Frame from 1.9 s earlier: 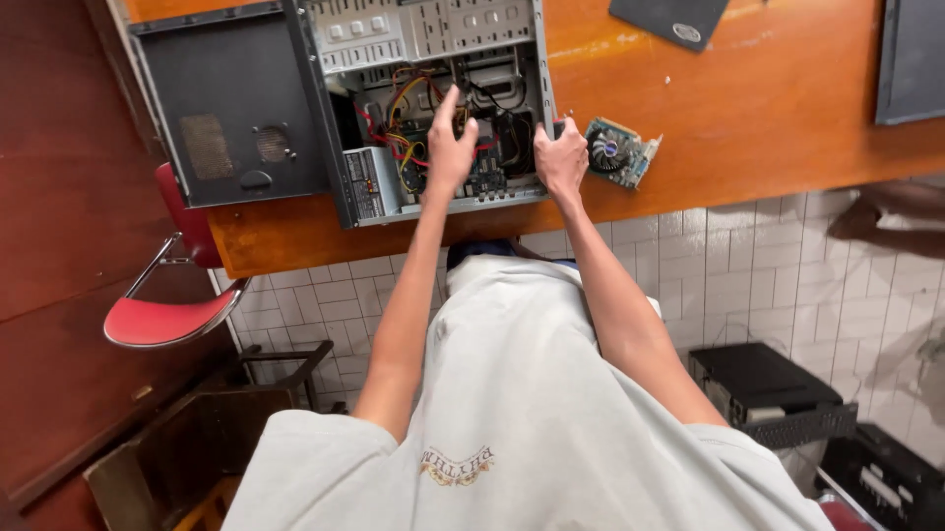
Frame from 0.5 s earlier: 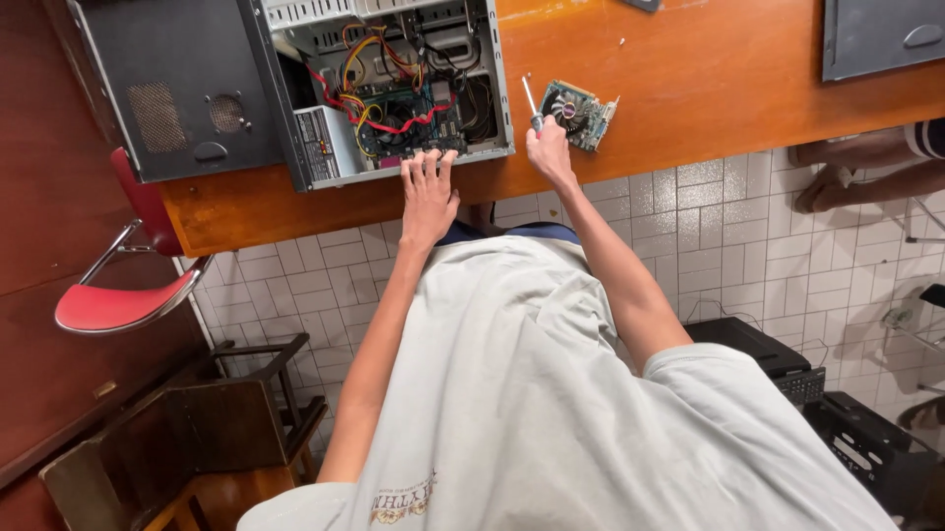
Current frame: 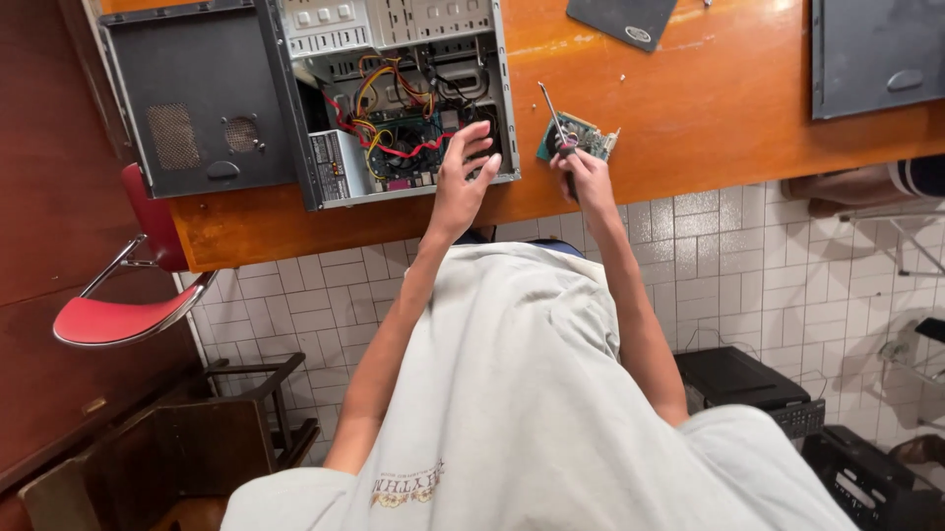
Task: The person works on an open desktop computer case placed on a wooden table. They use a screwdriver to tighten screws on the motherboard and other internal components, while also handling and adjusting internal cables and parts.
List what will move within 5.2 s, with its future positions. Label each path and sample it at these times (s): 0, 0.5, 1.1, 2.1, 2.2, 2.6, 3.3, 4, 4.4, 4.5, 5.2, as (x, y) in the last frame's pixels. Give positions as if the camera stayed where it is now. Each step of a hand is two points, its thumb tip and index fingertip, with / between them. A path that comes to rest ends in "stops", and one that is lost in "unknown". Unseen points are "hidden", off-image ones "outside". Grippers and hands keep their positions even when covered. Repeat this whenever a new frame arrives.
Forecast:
red and black screwdriver: (564, 143) (556, 175) (528, 161) (506, 173) (504, 173) (494, 169) (503, 159) (572, 146) (591, 175) (585, 177) (482, 46)
left hand: (499, 155)/(487, 122) (512, 110)/(504, 72) (452, 101)/(441, 76) (423, 121)/(407, 89) (420, 119)/(401, 87) (404, 117)/(374, 89) (414, 113)/(391, 89) (448, 68)/(408, 65) (444, 73)/(425, 62) (445, 72)/(428, 61) (453, 75)/(432, 58)
right hand: (561, 161)/(550, 165) (558, 192)/(544, 201) (533, 179)/(521, 192) (513, 193)/(506, 202) (513, 192)/(506, 201) (503, 192)/(504, 200) (514, 182)/(515, 173) (578, 172)/(571, 161) (594, 201)/(585, 197) (585, 197)/(575, 194) (486, 77)/(499, 49)

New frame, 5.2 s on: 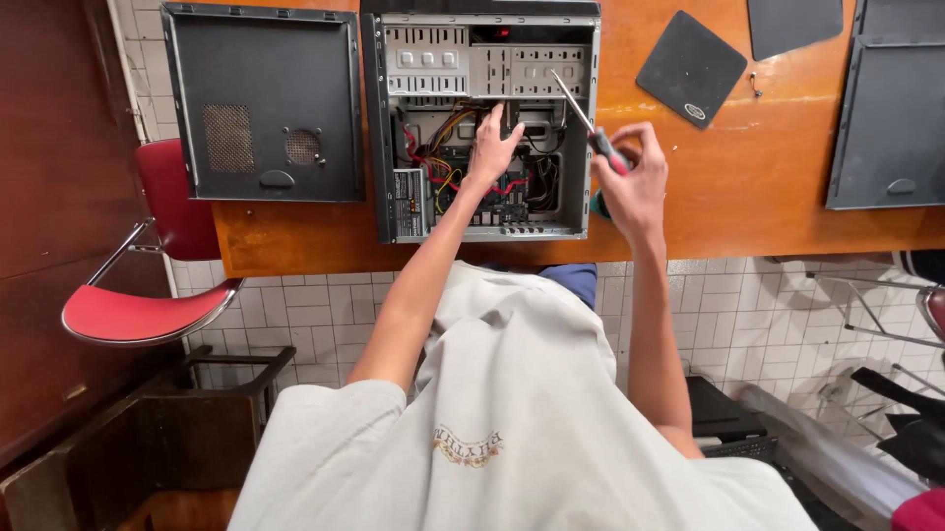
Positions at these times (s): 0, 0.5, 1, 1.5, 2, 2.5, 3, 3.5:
red and black screwdriver: (595, 136) (564, 52) (562, 41) (569, 42) (563, 44) stops
right hand: (593, 163)/(611, 142) (564, 62)/(573, 49) (556, 51)/(572, 40) (567, 54)/(589, 33) (556, 53)/(585, 40) (558, 51)/(575, 49) (556, 52)/(577, 52) (556, 54)/(573, 57)

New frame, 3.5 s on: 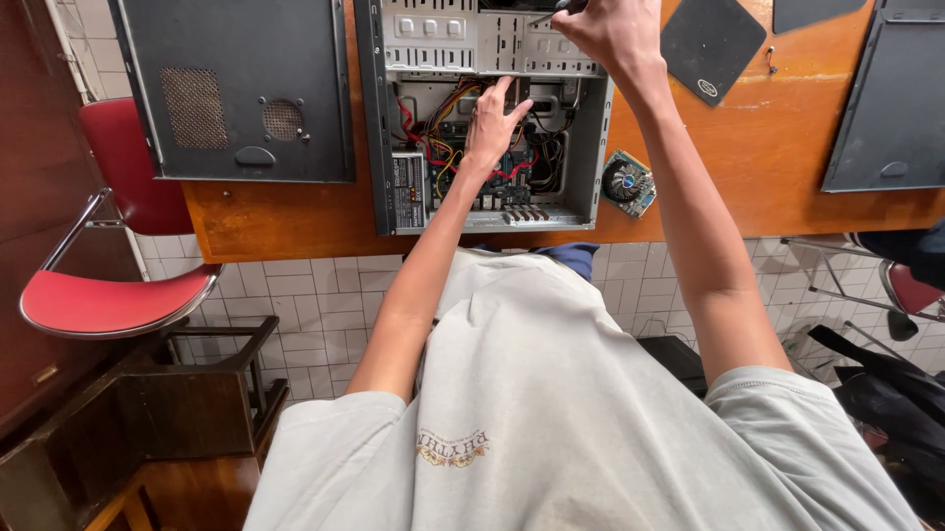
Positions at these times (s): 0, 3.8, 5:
red and black screwdriver: (567, 7) hidden (623, 203)
left hand: (533, 100)/(511, 71) (529, 96)/(507, 86) (562, 167)/(564, 127)

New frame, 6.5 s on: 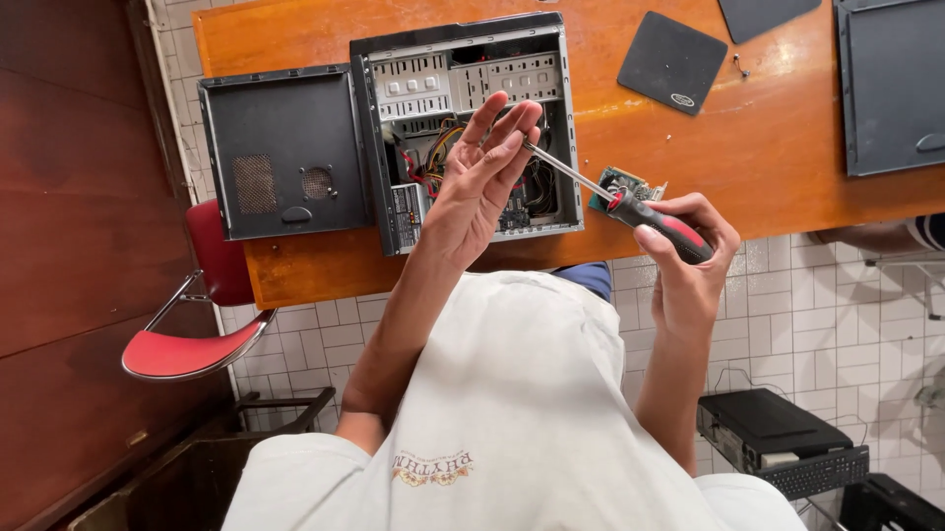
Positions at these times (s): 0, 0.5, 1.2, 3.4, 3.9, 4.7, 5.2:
red and black screwdriver: (617, 204) (614, 221) (610, 236) (588, 160) (616, 130) (561, 43) (524, 31)
right hand: (638, 226)/(650, 216) (627, 249)/(641, 236) (616, 272)/(641, 257) (602, 182)/(623, 171) (630, 149)/(647, 142) (550, 44)/(567, 33) (512, 41)/(528, 30)

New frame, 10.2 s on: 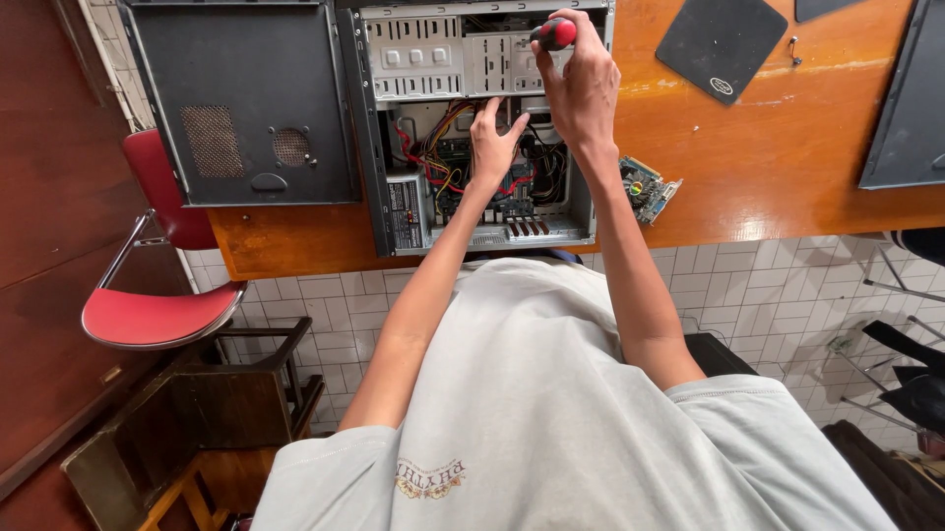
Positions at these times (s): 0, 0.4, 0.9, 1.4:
left hand: (528, 111)/(499, 92) (527, 111)/(501, 91) (527, 116)/(498, 93) (512, 161)/(494, 119)
right hand: (534, 42)/(555, 24) (530, 37)/(551, 22) (525, 39)/(547, 33) (527, 27)/(532, 22)

